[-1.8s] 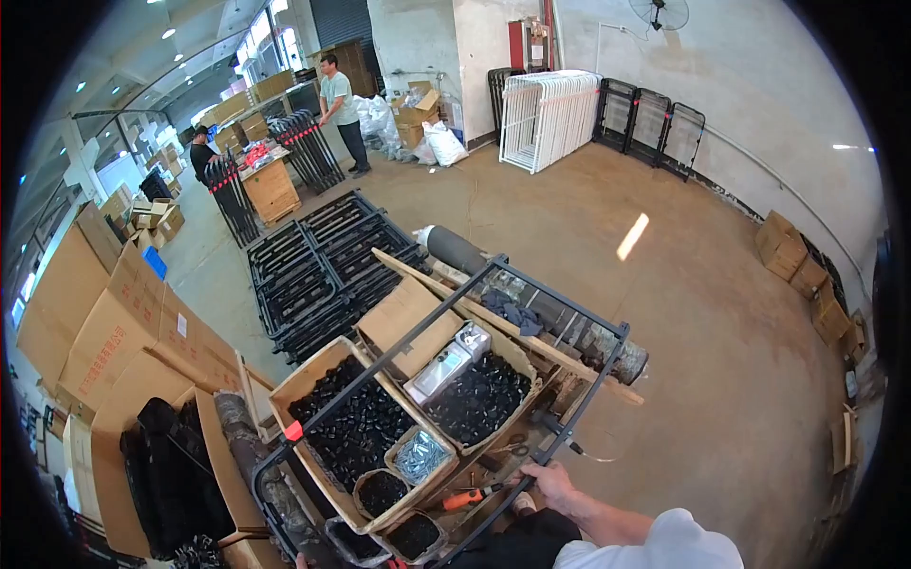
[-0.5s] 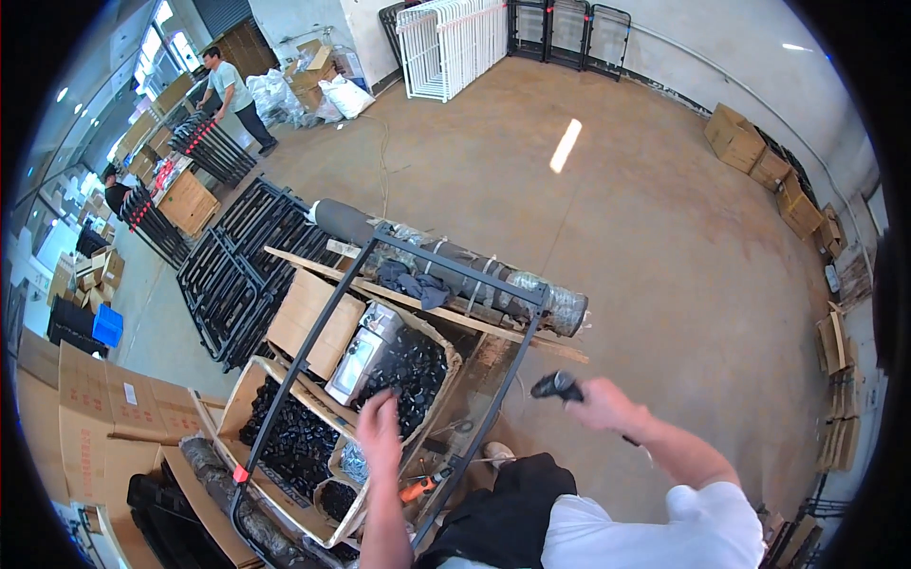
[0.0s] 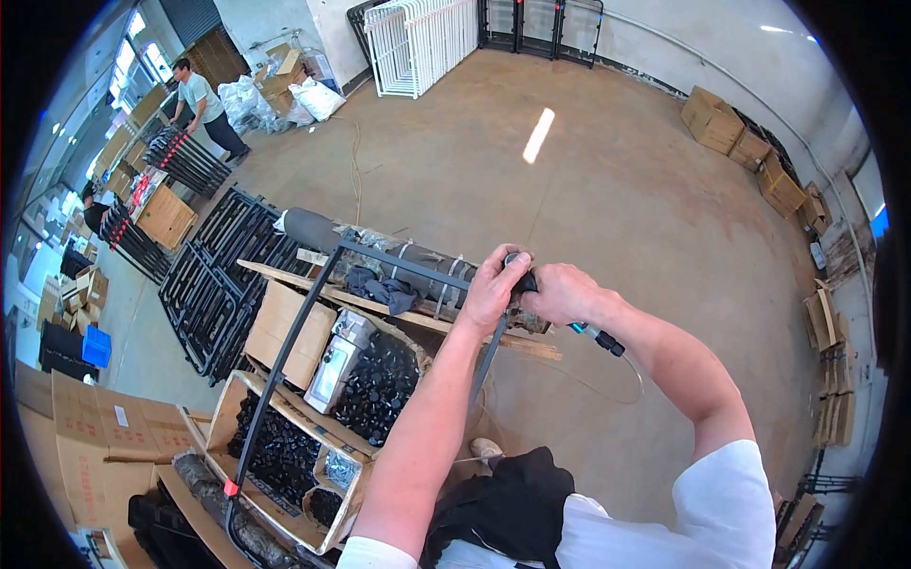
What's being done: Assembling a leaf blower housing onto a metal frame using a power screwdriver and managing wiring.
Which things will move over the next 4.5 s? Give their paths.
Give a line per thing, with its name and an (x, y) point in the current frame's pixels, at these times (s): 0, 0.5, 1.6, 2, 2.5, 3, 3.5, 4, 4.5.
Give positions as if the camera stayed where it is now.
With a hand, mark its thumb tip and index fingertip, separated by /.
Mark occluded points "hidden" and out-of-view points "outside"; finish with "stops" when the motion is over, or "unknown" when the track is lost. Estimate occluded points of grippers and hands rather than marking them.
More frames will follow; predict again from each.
black pneumatic power screwdriver: (530, 282) (522, 284) (510, 292) (328, 217) (304, 207) (307, 214) (313, 215) (295, 212) (263, 492)
left hand: (523, 258)/(531, 259) (522, 268)/(528, 265) (531, 256)/(540, 260) (344, 197)/(354, 196) (310, 194)/(319, 194) (312, 200)/(320, 198) (314, 199)/(322, 197) (284, 267)/(302, 265) (267, 464)/(292, 458)
right hand: (528, 302)/(548, 313) (526, 308)/(546, 317) (537, 312)/(534, 301) (353, 238)/(376, 238) (321, 224)/(337, 225) (325, 231)/(342, 229) (337, 236)/(346, 236) (321, 221)/(327, 220) (323, 490)/(281, 465)

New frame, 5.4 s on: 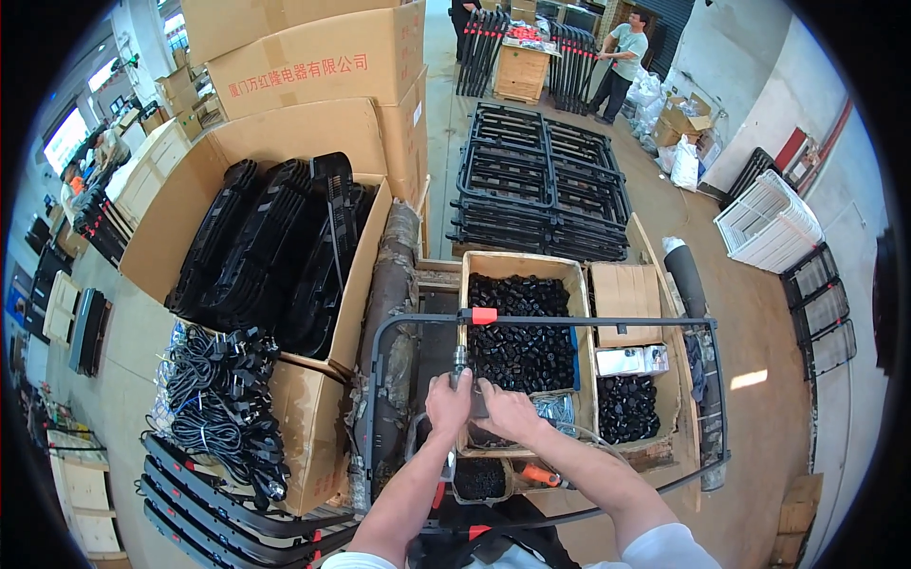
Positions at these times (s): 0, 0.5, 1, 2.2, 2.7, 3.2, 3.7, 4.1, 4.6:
black pneumatic power screwdriver: (465, 394) (467, 386) (461, 382) (482, 392) (482, 386) (483, 382) (483, 386) (485, 392) (483, 539)
left hand: (467, 372)/(454, 385) (470, 368)/(449, 378) (469, 366)/(440, 375) (489, 373)/(461, 380) (489, 369)/(460, 374) (489, 362)/(461, 367) (491, 367)/(462, 371) (493, 374)/(465, 378) (490, 533)/(479, 527)
right hand: (478, 420)/(485, 383) (476, 416)/(484, 374) (475, 415)/(472, 387) (495, 421)/(503, 387) (493, 417)/(501, 375) (492, 411)/(494, 375) (494, 414)/(495, 386) (496, 422)/(496, 390) (497, 568)/(500, 541)

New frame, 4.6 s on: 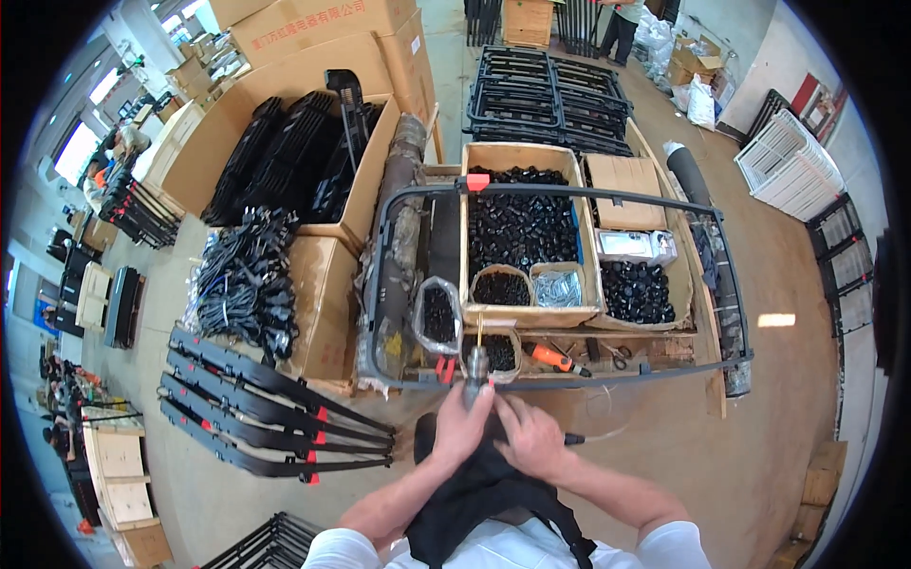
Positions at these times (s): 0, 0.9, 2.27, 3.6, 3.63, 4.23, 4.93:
black pneumatic power screwdriver: (481, 398) (468, 448) (465, 449) (481, 436) (482, 435) (483, 445) (593, 439)
left hand: (488, 388)/(479, 390) (466, 429)/(462, 438) (465, 433)/(461, 439) (485, 420)/(479, 429) (485, 420)/(480, 429) (486, 431)/(480, 435) (570, 429)/(569, 423)
right hand: (498, 442)/(498, 396) (476, 476)/(481, 439) (475, 477)/(475, 454) (494, 471)/(501, 429) (494, 470)/(499, 431) (499, 476)/(495, 455) (586, 464)/(604, 439)

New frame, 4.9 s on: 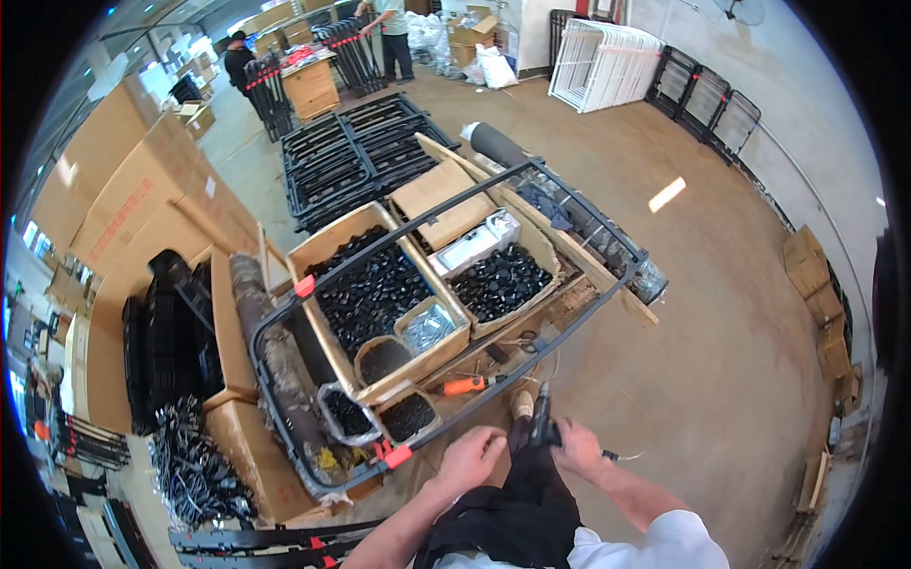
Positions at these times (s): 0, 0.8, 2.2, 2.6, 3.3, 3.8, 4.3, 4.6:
black pneumatic power screwdriver: (545, 425) (556, 334) stops
small black plastic cap: hidden (472, 272) (513, 166) stops
left hand: (501, 441)/(499, 435) (483, 270)/(475, 271) (515, 167)/(516, 159) (522, 165)/(523, 162) stops
right hand: (551, 451)/(551, 421) (564, 351)/(563, 349) (639, 279)/(639, 267) (644, 282)/(641, 270) (637, 274)/(647, 270) (637, 273)/(653, 276) (652, 287)/(656, 281) (656, 288)/(657, 285)

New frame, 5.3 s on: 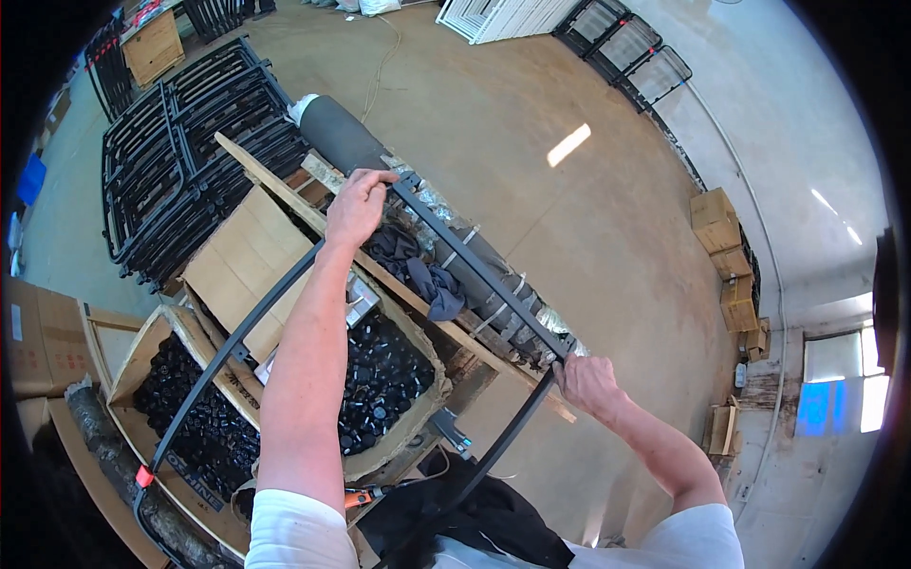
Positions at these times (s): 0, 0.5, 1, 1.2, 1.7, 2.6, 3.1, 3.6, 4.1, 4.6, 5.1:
left hand: (382, 186)/(391, 179) (373, 184)/(369, 159) (298, 382)/(303, 372) (312, 494)/(314, 487) (359, 536)/(358, 529) outside unknown
right hand: (557, 371)/(572, 375) (502, 291)/(512, 276) (377, 181)/(400, 174) (413, 187)/(420, 182) (411, 181)/(412, 177) (384, 228)/(406, 210) (423, 473)/(452, 446) (317, 553)/(318, 521) unknown

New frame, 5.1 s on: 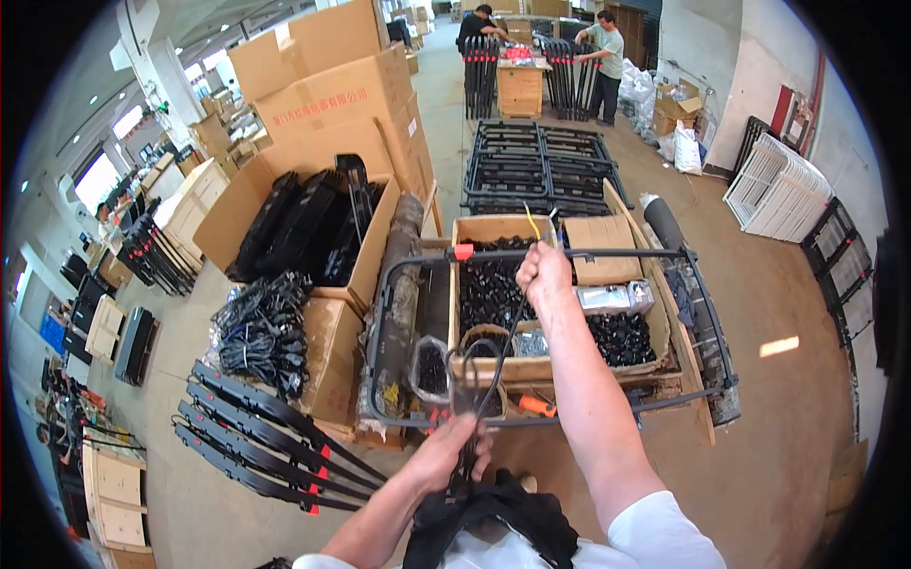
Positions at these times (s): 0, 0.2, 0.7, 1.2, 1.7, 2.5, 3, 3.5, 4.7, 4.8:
black power cord with colored wire ends: (480, 384) (483, 397) (446, 443) (463, 466) (431, 476) (421, 468) (419, 464) (418, 456) (408, 409) (407, 406)
left hand: (471, 418)/(482, 436) (458, 447)/(467, 454) (399, 401)/(401, 362) (430, 454)/(447, 442) (405, 453)/(416, 450) (414, 437)/(418, 447) (405, 445)/(404, 443) (418, 490)/(421, 492) (408, 445)/(414, 449) (410, 447)/(414, 449)
right hand: (537, 241)/(530, 248) (509, 259)/(501, 275) (462, 447)/(475, 469) (476, 466)/(487, 486) (437, 475)/(441, 489) (426, 465)/(426, 476) (423, 461)/(422, 472) (414, 443)/(420, 449) (407, 391)/(418, 406) (402, 389)/(410, 400)

